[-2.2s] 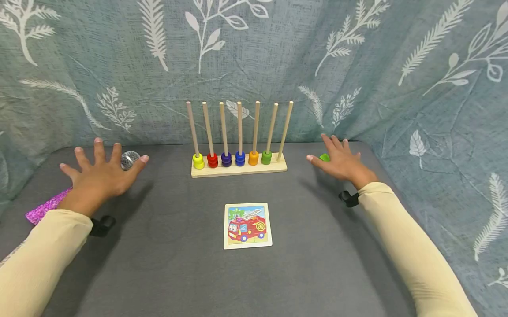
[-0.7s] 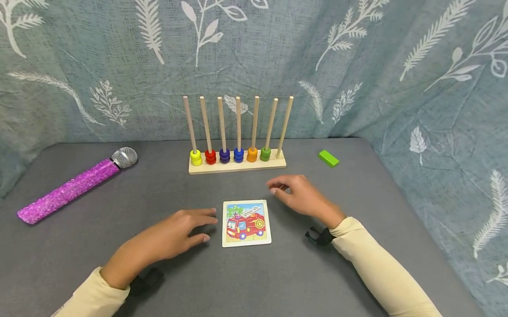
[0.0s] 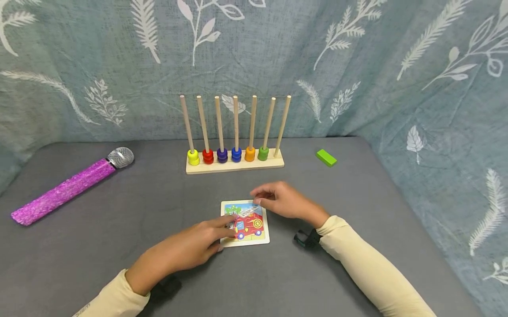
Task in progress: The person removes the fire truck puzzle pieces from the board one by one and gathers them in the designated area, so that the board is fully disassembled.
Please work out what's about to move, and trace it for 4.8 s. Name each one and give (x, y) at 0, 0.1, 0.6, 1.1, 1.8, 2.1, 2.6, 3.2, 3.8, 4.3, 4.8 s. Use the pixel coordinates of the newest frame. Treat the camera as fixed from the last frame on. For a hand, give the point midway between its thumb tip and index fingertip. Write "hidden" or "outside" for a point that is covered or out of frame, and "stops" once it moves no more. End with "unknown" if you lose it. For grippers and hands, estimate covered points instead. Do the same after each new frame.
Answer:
right hand: (243, 197) (244, 197) (245, 195) (240, 197) (226, 203) (223, 204) (222, 203) (222, 204) (220, 202) (221, 204) (225, 197)

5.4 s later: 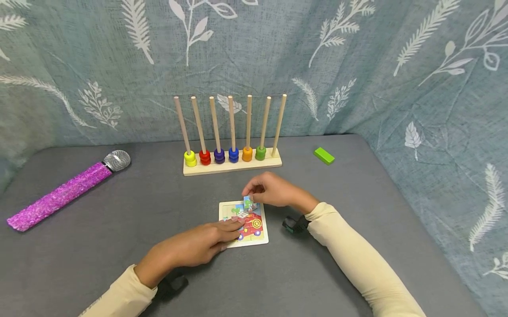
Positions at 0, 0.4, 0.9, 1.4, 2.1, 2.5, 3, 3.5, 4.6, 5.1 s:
puzzle piece with green tree: (249, 203) (262, 195) (273, 191) (276, 191) stops
right hand: (238, 196) (251, 188) (261, 184) (265, 185) (264, 184) (264, 182) (258, 184) (246, 191) (226, 206) (227, 206)

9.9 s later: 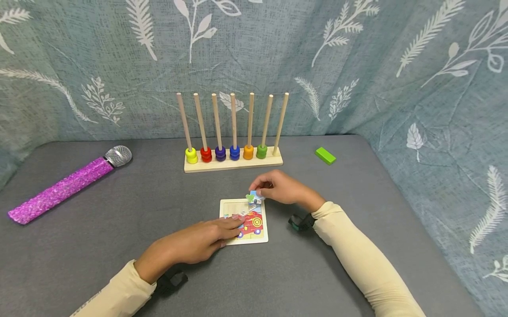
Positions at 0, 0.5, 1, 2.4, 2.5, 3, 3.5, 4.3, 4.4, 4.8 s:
puzzle piece with sky and green tab: (254, 197) (265, 195) (281, 187) (289, 187) stops
right hand: (244, 191) (254, 188) (268, 182) (279, 182) (278, 182) (278, 182) (279, 180) (258, 191) (256, 193) (248, 198)

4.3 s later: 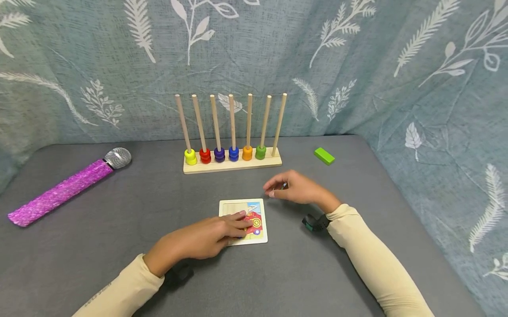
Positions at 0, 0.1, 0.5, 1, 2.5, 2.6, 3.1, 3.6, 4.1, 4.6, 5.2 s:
puzzle piece with sky and ladder: (254, 207) (254, 207) (254, 207) (254, 207) (253, 207) (253, 207) (254, 208) (254, 208) (255, 208) (270, 198) (286, 188)
right hand: (257, 192) (255, 194) (247, 199) (241, 200) (240, 206) (241, 206) (243, 207) (244, 206) (245, 202) (257, 192) (274, 182)

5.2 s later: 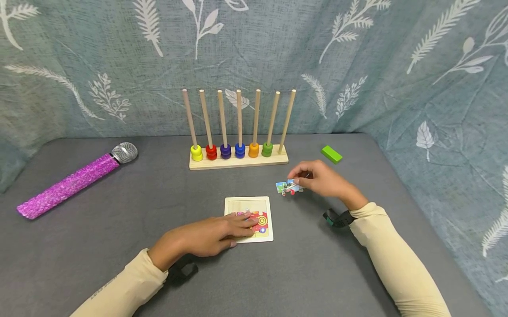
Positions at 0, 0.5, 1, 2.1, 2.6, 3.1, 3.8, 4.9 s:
puzzle piece with sky and ladder: (293, 187) (306, 184) (311, 185) stops
right hand: (281, 180) (293, 178) (298, 179) (299, 178) (298, 175) (286, 174) (263, 184) (237, 204)

